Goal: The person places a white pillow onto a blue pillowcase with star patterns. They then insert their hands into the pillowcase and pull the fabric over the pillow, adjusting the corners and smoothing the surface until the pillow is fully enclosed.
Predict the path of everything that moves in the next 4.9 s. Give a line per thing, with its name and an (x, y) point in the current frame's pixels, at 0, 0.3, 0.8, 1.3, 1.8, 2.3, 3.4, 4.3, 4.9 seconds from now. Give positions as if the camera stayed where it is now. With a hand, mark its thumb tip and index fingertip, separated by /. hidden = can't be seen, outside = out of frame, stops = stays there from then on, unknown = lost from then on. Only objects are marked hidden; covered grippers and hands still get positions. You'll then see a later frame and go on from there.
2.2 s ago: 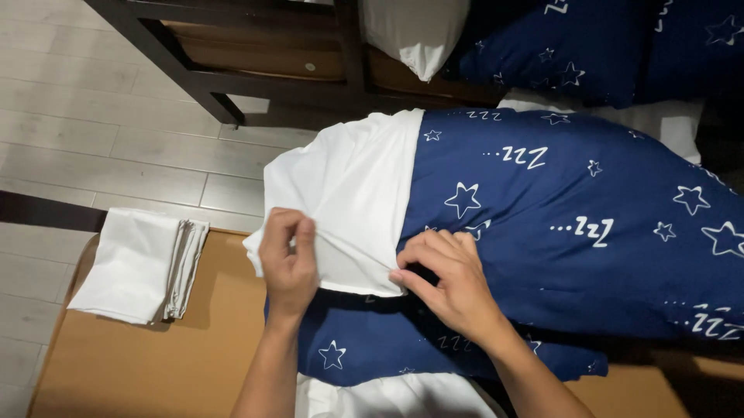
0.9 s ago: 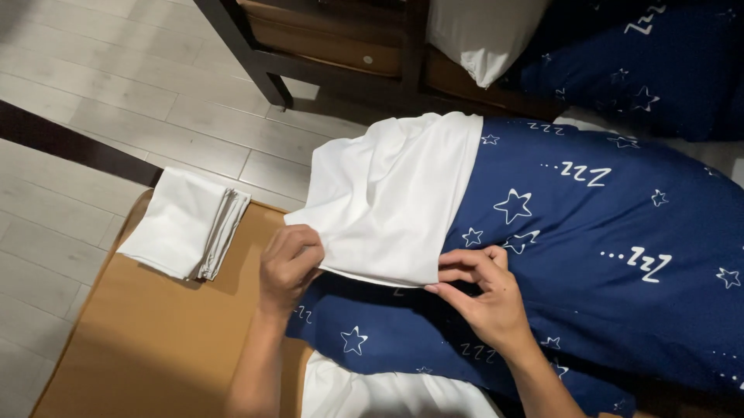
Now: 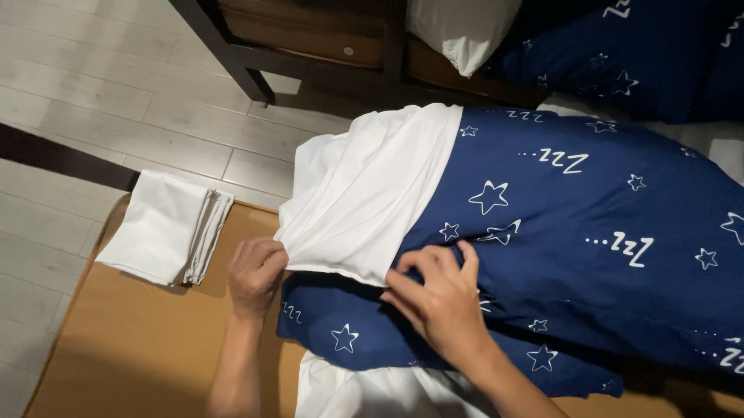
white pillowcase: (366, 195) (364, 193) (369, 201) (368, 206) (369, 202) (395, 167) (380, 192) (377, 184) (366, 189)
blue star-patterned pillow: (564, 232) (566, 228) (568, 232) (580, 235) (627, 233) (665, 218) (626, 229) outside outside
left hand: (290, 255)/(285, 258) (299, 258)/(294, 258) (272, 251)/(273, 251) (285, 272)/(282, 264) (421, 242)/(409, 188) (413, 279)/(382, 193) (276, 244)/(268, 226) (420, 240)/(398, 208) (392, 246)/(378, 223)
right hand: (387, 295)/(387, 277) (393, 293)/(390, 279) (408, 304)/(431, 305) (403, 327)/(411, 292) (476, 135)/(481, 106) (547, 88)/(578, 64) (494, 309)/(508, 291) outside outside

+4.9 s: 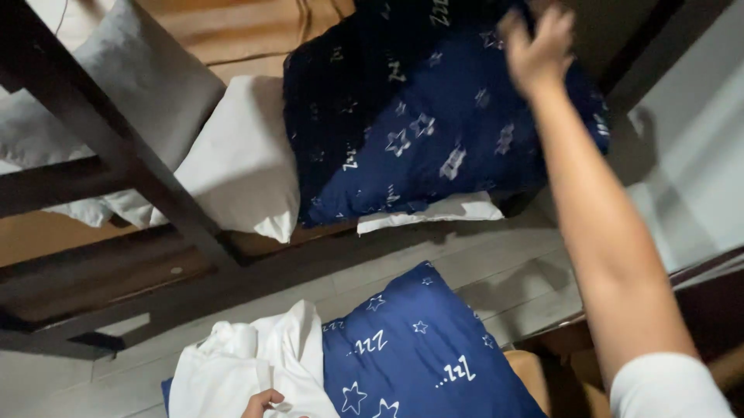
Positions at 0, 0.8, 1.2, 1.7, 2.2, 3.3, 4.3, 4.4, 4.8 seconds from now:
white pillowcase: (250, 372) (246, 391) (243, 386) (304, 367) (309, 366) (341, 363) (311, 395) (317, 395) (322, 408)
blue star-patterned pillow: (453, 116) (341, 206) stops
left hand: (302, 413)/(278, 398) (271, 395)/(228, 366) outside outside outside (257, 354)/(245, 330) outside outside outside
right hand: (512, 24)/(553, 8) (317, 360)/(307, 341) (363, 294)/(362, 288) (389, 367)/(366, 351) outside outside outside outside outside

